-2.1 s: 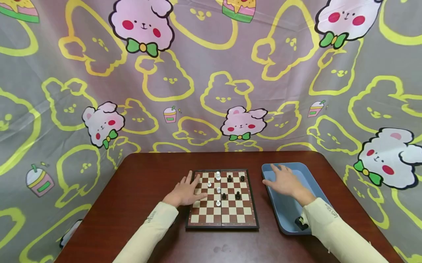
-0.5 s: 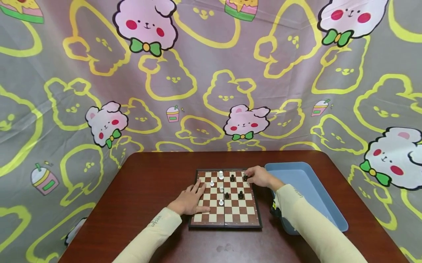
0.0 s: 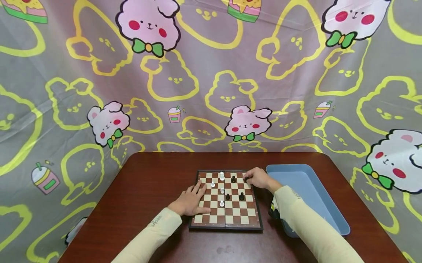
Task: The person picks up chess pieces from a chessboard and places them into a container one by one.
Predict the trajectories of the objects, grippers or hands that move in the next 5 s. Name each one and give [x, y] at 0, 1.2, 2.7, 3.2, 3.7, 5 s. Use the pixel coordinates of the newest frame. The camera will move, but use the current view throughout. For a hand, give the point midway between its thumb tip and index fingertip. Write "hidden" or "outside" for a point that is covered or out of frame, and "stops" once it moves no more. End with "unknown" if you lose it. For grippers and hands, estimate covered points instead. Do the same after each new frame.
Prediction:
black chess piece: [246, 180] [260, 175] [278, 183] stops
right hand: [245, 181] [258, 175] [285, 176] [279, 174] [262, 178] [241, 194]

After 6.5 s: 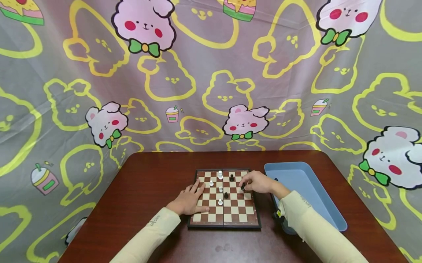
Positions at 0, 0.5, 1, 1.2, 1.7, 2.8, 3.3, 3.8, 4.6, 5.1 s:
tall black chess piece: [243, 187] [253, 180] [268, 175] [274, 175] [284, 177] hidden hidden [307, 182] stops
right hand: [242, 188] [252, 181] [267, 176] [273, 176] [282, 177] [279, 175] [261, 174] [244, 175] [233, 177] [230, 179]

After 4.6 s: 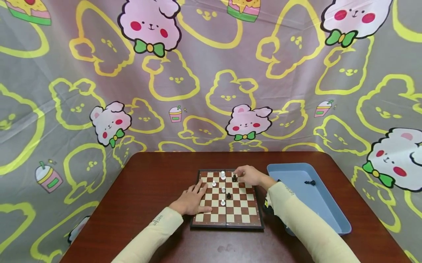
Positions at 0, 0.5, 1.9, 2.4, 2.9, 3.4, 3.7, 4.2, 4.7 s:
black chess piece: [235, 178] [233, 178] [249, 172] [265, 169] [278, 172] [287, 174] [281, 183] stops
right hand: [235, 178] [233, 179] [248, 172] [262, 170] [276, 172] [285, 174] [289, 175] [283, 173] [270, 174]

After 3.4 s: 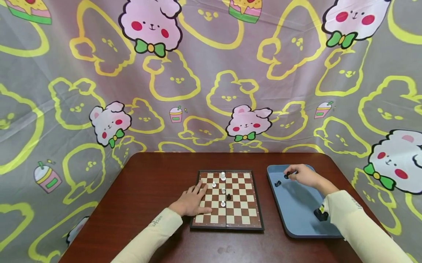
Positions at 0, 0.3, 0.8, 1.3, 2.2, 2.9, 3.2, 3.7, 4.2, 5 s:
black chess piece: [288, 175] [282, 185] stops
small black chess piece: [229, 197] [229, 197] [229, 197] [229, 197] [229, 197] [229, 197] [229, 196] [230, 196] [234, 192] [262, 179]
right hand: [286, 175] [290, 176] [283, 175] [271, 175] [244, 184] [230, 196] [229, 198] [228, 198] [233, 194] [261, 180]

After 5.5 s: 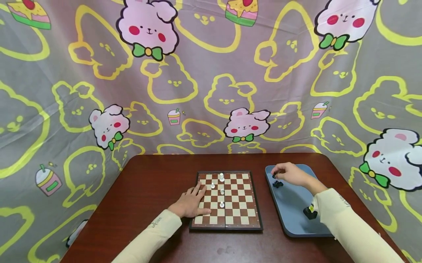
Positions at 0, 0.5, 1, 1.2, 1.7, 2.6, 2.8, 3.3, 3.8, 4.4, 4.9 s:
small black chess piece: [275, 175] [284, 177] [297, 182] stops
white chess piece: [222, 204] [222, 204] [222, 204] [222, 204] [222, 204] [222, 204] [222, 204] [221, 204] [221, 202] [229, 196] [239, 191]
right hand: [273, 175] [283, 176] [284, 177] [279, 178] [257, 184] [224, 199] [222, 199] [219, 205] [219, 205] [227, 197] [236, 192]

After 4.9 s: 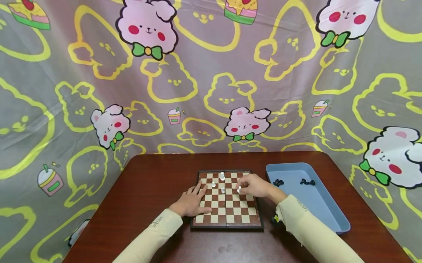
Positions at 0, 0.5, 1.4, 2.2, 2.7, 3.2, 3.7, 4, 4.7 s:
white chess piece: [239, 190] [250, 185] [275, 179] [292, 181] [291, 187] stops
right hand: [237, 191] [248, 185] [273, 178] [291, 181] [293, 182] [277, 178] [258, 180] [248, 183] [229, 188]

